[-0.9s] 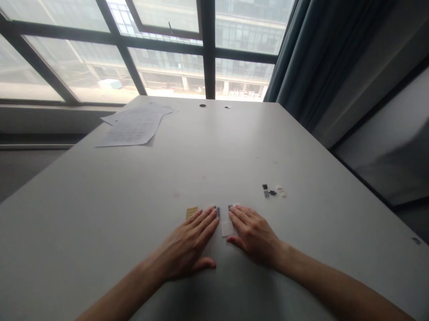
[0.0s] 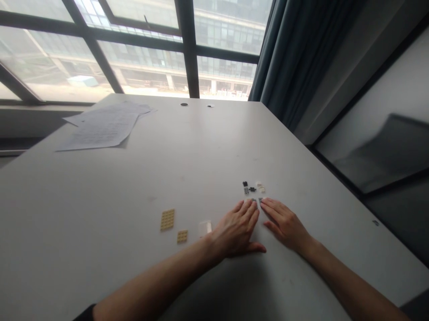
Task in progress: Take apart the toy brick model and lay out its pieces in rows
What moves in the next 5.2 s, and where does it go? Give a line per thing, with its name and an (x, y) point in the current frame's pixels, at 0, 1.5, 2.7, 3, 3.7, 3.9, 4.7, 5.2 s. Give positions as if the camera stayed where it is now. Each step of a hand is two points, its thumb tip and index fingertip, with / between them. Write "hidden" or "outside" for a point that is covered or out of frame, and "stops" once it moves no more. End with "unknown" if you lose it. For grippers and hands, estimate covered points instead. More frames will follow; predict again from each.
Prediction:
long tan brick plates: (168, 219) (170, 218) (227, 208) (240, 206) stops
short tan brick plate: (182, 236) (182, 236) (182, 236) (206, 234) (255, 228) (253, 229) (253, 229) hidden
white flat tiles: (205, 228) (205, 228) (257, 220) (268, 219) (267, 218) (267, 218) (267, 218) hidden
left hand: (269, 254)/(261, 211) (165, 276)/(172, 226) (252, 251)/(246, 205) (178, 300)/(192, 236) (257, 291)/(254, 227) (146, 242)/(165, 206) outside/(178, 246) (190, 270)/(192, 226)
right hand: (264, 222)/(260, 205) (239, 243)/(236, 216) (269, 247)/(264, 217) (275, 243)/(272, 215) (290, 226)/(286, 206) (307, 210)/(292, 200) (221, 309)/(199, 249) (234, 240)/(241, 208)

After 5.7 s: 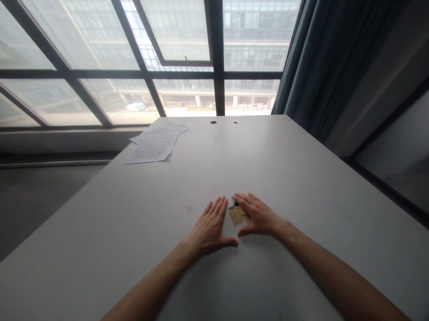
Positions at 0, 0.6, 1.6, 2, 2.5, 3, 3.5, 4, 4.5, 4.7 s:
long tan brick plates: (235, 215) (206, 232) (164, 219) (147, 223) (143, 224) (137, 225) (137, 225) (173, 220) (205, 216) (217, 214)
bunch of small dark and white bricks: (237, 203) (217, 212) (172, 211) (156, 210) (152, 207) (143, 210) (143, 210) (149, 207) (202, 202) (223, 200)
right hand: (240, 239)/(233, 197) (209, 224)/(212, 195) (158, 237)/(165, 200) (157, 220)/(170, 195) (174, 192)/(179, 184) (260, 258)/(244, 214) (250, 276)/(236, 232) (227, 250)/(221, 229) (220, 225)/(231, 193) (230, 220)/(236, 193)

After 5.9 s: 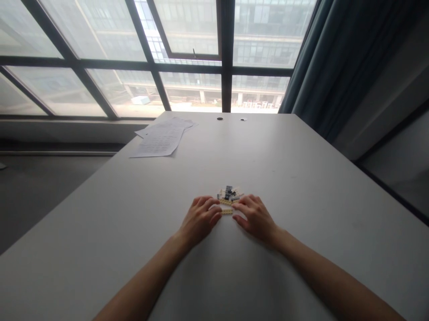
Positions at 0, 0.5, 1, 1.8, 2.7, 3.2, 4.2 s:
long tan brick plates: (227, 212) (222, 220) (223, 224) (224, 222) (218, 222) (207, 226) (201, 233)
left hand: (220, 213)/(223, 210) (220, 216)/(222, 214) (220, 217)/(220, 218) (225, 225)/(226, 225) (224, 227)/(226, 209) (210, 231)/(216, 214) (213, 229)/(215, 211)
right hand: (234, 215)/(231, 207) (230, 220)/(229, 223) (231, 225)/(228, 225) (234, 218)/(231, 209) (231, 231)/(225, 232) (229, 233)/(221, 232) (231, 209)/(229, 212)

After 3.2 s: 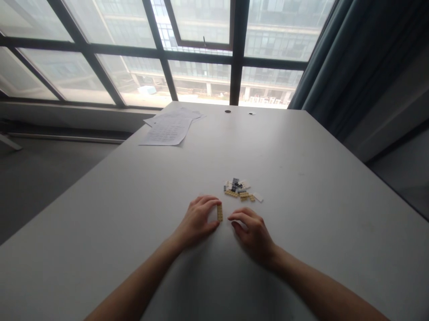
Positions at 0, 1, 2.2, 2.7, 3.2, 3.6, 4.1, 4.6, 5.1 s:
long tan brick plates: (220, 212) (214, 217) (214, 217) (214, 217) (214, 217) (214, 217) (211, 212) (213, 214) (215, 213)
thin tan brick strip: (231, 193) (229, 201) (228, 212) (229, 209) (226, 213) (225, 213) (224, 212) stops
left hand: (216, 220)/(222, 204) (219, 218)/(221, 201) (223, 208)/(222, 209) (223, 210)/(224, 208) (222, 210)/(224, 208) (211, 209)/(214, 205) (217, 222)/(218, 203) stops
right hand: (235, 223)/(228, 221) (237, 201)/(235, 204) (233, 215)/(231, 216) (237, 208)/(235, 215) (230, 220)/(229, 217) (231, 219)/(227, 219) (227, 221)/(223, 207) (224, 222)/(222, 212) (223, 222)/(222, 211)

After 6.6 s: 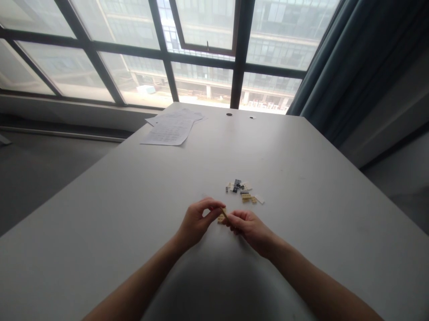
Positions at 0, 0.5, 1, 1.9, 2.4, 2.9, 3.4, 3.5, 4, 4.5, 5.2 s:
short tan brick plate: (246, 198) (246, 198) (246, 198) (246, 198) (246, 198) (246, 198) (245, 197) (246, 197) (247, 194) (234, 215) (236, 217)
left hand: (222, 208)/(225, 208) (224, 211)/(224, 210) (224, 210)/(224, 209) (219, 210)/(222, 210) (221, 218)/(226, 215) (222, 222)/(227, 221) (219, 217)/(224, 210) (218, 216)/(224, 211) (220, 216)/(225, 211) (229, 220)/(234, 211) (234, 226)/(236, 212)
right hand: (227, 215)/(224, 224) (235, 216)/(232, 216) (232, 216)/(230, 222) (233, 216)/(232, 215) (239, 219)/(233, 221) (229, 219)/(228, 222) (246, 201)/(242, 196) (250, 197)/(245, 193) (248, 197)/(246, 196) (238, 214)/(238, 212) (231, 227)/(236, 211)

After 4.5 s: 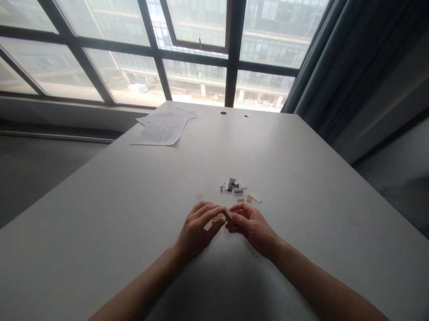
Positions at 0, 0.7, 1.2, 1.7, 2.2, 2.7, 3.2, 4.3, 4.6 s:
short tan brick plate: (227, 215) (229, 217) (228, 226) (238, 215) (235, 215) stops
gray brick strip: (239, 192) (239, 192) (239, 192) (239, 192) (239, 192) (239, 192) (239, 192) (230, 214) (232, 219)
left hand: (223, 220)/(227, 211) (228, 226)/(230, 212) (225, 223)/(225, 227) (218, 217)/(220, 216) (228, 231)/(234, 219) (236, 239)/(238, 221) (236, 239)/(241, 220) (224, 219)/(229, 209) (225, 221)/(230, 216)
right hand: (232, 214)/(232, 212) (225, 227)/(230, 210) (229, 213)/(225, 234) (233, 224)/(240, 212) (236, 220)/(235, 212) (246, 201)/(242, 196) (246, 197)/(241, 196) (235, 215)/(234, 211) (234, 218)/(236, 213)

